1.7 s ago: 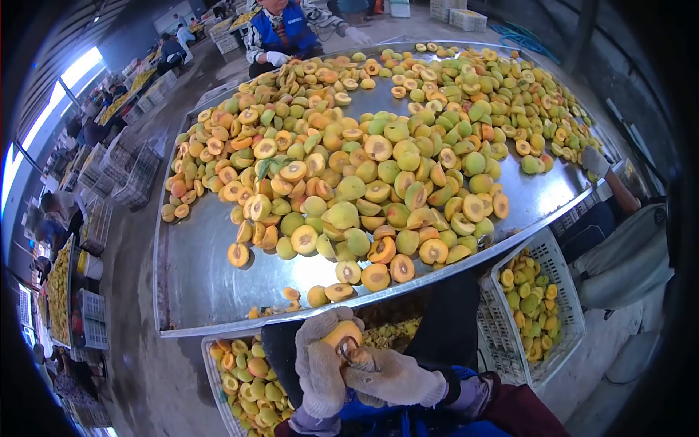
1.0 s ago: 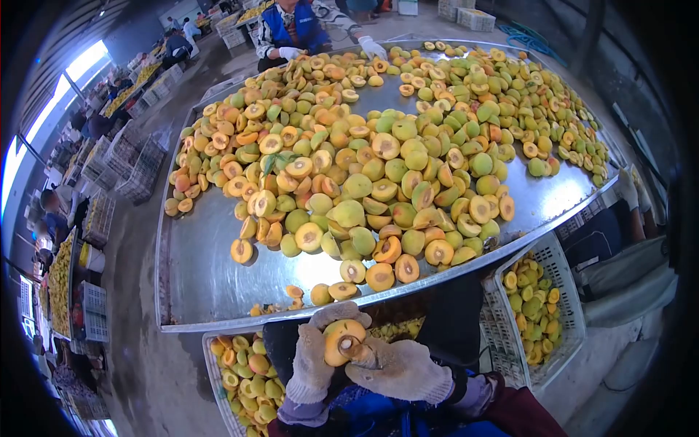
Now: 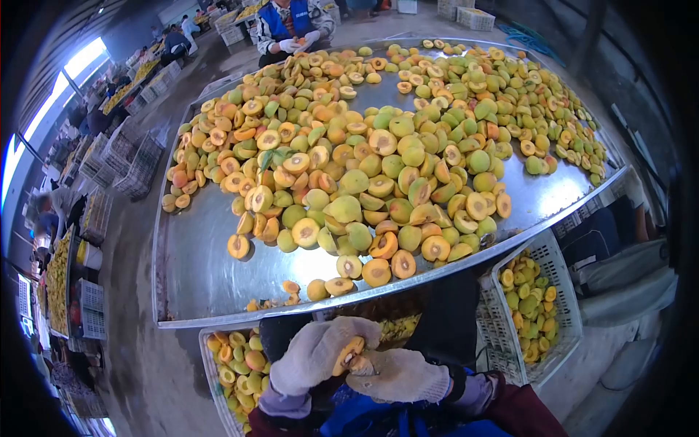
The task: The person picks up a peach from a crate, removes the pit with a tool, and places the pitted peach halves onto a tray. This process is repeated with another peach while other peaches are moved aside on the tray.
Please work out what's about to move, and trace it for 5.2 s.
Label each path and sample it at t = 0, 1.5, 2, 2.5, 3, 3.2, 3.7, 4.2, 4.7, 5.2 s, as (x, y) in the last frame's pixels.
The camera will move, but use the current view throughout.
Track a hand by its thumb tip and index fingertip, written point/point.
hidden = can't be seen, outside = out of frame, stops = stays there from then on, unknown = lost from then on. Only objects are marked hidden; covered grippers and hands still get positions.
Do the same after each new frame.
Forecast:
metal pitting tool: (358, 364) (358, 366) (325, 372) (319, 378) (307, 383) (306, 382) (317, 377) (301, 395) (327, 371) (365, 348)
orange peach half: (348, 355) (240, 386) hidden hidden hidden hidden hidden hidden hidden hidden
left hand: (370, 357)/(370, 332) (223, 384)/(226, 375) (245, 435)/outside (239, 425)/(230, 424) (259, 380)/(248, 378) (252, 381)/(243, 377) (294, 408)/(278, 399) (283, 388)/(257, 379) (295, 287)/(293, 278) (329, 323)/(332, 313)
right hand: (350, 383)/(358, 377) (356, 395)/(364, 398) (329, 392)/(338, 399) (324, 399)/(331, 405) (311, 399)/(316, 407) (311, 399)/(316, 407) (321, 398)/(327, 406) (300, 413)/(316, 413) (324, 394)/(334, 394) (359, 374)/(361, 374)

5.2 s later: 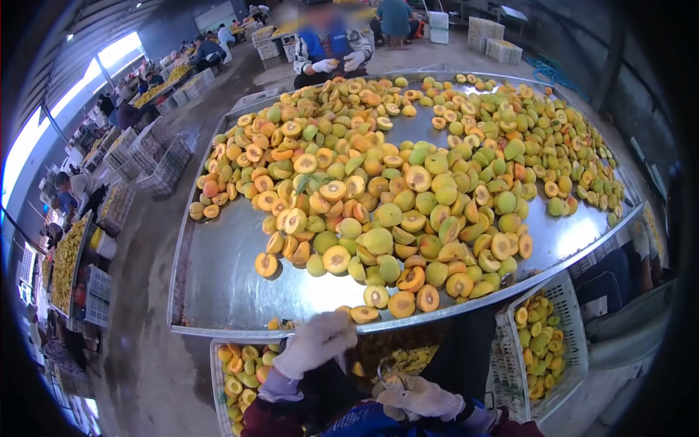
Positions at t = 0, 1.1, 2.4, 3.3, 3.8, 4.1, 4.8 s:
metal pitting tool: (388, 375) (387, 366) (392, 378) (407, 393) (403, 393) (397, 381) (393, 369)
yellow-orange peach half: (343, 312) (373, 355) (373, 366) (400, 377) (386, 374) (282, 376) hidden
left hand: (356, 349)/(358, 339) (360, 336)/(384, 330) (362, 360)/(374, 337) (410, 367)/(417, 360) (376, 344)/(404, 350) (268, 362)/(282, 360) (377, 310)/(356, 300)
right hand: (379, 399)/(380, 399) (380, 388)/(391, 370) (380, 403)/(387, 380) (404, 418)/(402, 427) (410, 407)/(408, 421) (402, 411)/(399, 414) (395, 391)/(403, 399)

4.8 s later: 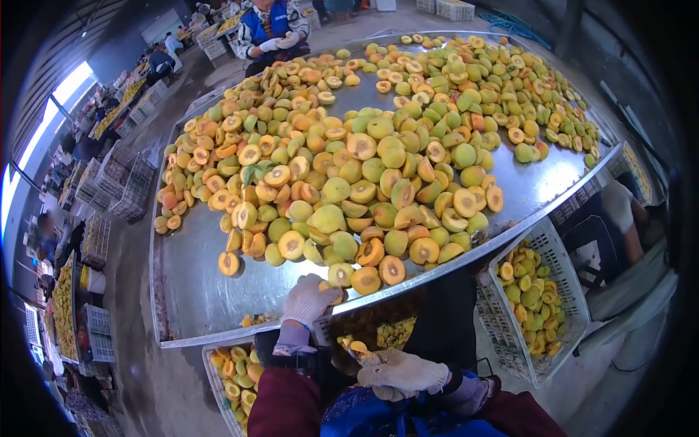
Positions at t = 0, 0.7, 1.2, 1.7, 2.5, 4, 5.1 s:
metal pitting tool: (356, 353) (364, 350) (368, 369) (363, 367) (362, 367) (348, 359) (347, 361)
orange peach half: (328, 288) (345, 334) (364, 350) (366, 356) (261, 372) hidden hidden
green-yellow peach half: (341, 274) (341, 274) (341, 274) (341, 274) (341, 274) (324, 335) (318, 349)
left hand: (339, 291)/(318, 284) (318, 313)/(343, 309) (343, 340)/(361, 330) (339, 335)/(371, 329) (254, 360)/(259, 358) (304, 319)/(315, 301) (307, 338)/(314, 313)
right hand: (361, 377)/(374, 383) (355, 373)/(360, 363) (359, 388)/(368, 393) (374, 387)/(369, 399) (373, 395)/(371, 401) (335, 379)/(342, 368) (340, 392)/(343, 376)

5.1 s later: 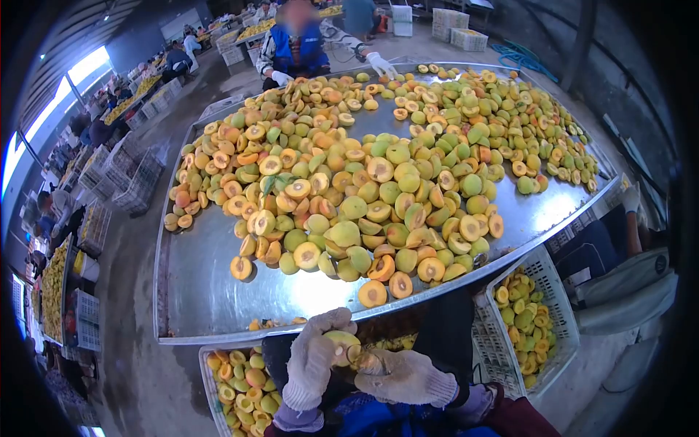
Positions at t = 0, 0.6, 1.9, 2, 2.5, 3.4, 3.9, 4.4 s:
metal pitting tool: (366, 361) (361, 365) (365, 358) (368, 358) (367, 360) (364, 363) (381, 353) (376, 352)
green-yellow peach half: (342, 347) (355, 355) (357, 346) (361, 346) hidden hidden hidden hidden
orange peach half: (372, 294) (372, 294) (372, 294) (372, 294) (372, 294) (372, 294) (373, 290) (334, 328)
left hand: (335, 336)/(338, 315) (335, 341)/(357, 330) (338, 350)/(351, 323) (342, 349)/(352, 319) (394, 359)/(390, 348) (283, 358)/(275, 351) (383, 294)/(365, 284) (340, 321)/(340, 305)
right hand: (359, 388)/(360, 375) (355, 390)/(356, 374) (356, 385)/(360, 372) (359, 382)/(361, 382) (378, 392)/(372, 406) (371, 389)/(381, 397) (380, 375)/(388, 383) (370, 372)/(370, 360)

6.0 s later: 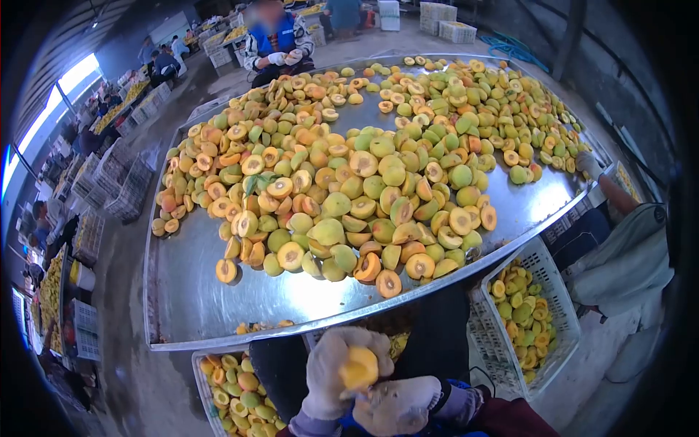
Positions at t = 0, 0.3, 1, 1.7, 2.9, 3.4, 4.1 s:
metal pitting tool: hidden (384, 361) (364, 337) (354, 330) (367, 343) (345, 362) (339, 367)
orange peach half: (358, 368) (249, 376) hidden hidden hidden hidden hidden
large yellow-green peach half: (328, 232) (328, 232) (329, 228) (320, 303) (334, 336) (317, 345) (318, 358)
yellow peach half with pit: (291, 256) (291, 256) (286, 254) (288, 275) stops
left hand: (342, 345)/(360, 338) (252, 370)/(246, 365) (334, 249)/(328, 221) (289, 286)/(317, 280) (316, 338)/(327, 305) (307, 350)/(316, 320) (296, 357)/(308, 326)
right hand: (368, 408)/(364, 415) (387, 388)/(391, 394) (377, 357)/(371, 362) (348, 352)/(348, 351) (350, 362)/(351, 359) (335, 383)/(341, 378) (334, 396)/(333, 388)

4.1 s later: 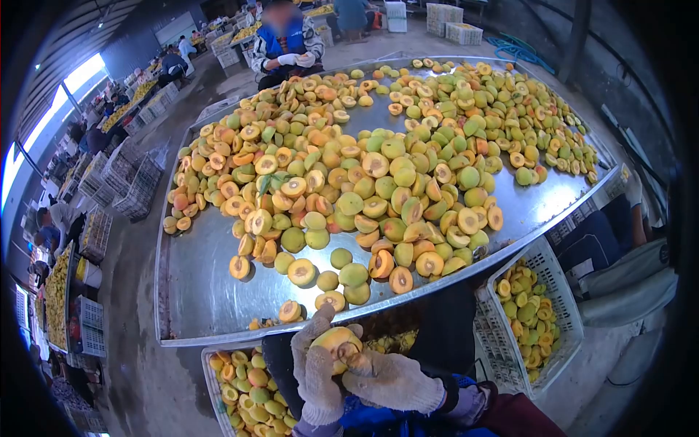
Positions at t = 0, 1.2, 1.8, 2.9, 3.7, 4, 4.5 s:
metal pitting tool: (354, 358) hidden hidden (363, 372) (325, 390) (321, 390) (329, 385)
large yellow-green peach half: (336, 349) (366, 356) (367, 362) (253, 381) hidden hidden hidden
left hand: (316, 346)/(326, 319) (373, 349)/(369, 330) (377, 360)/(377, 337) (237, 374)/(254, 362) outside (291, 428)/(275, 423) (274, 394)/(255, 387)
right hand: (349, 386)/(348, 379) (370, 393)/(371, 405) (381, 394)/(371, 405) (368, 401)/(373, 406) (332, 413)/(340, 415) (328, 415)/(335, 417) (334, 407)/(341, 413)

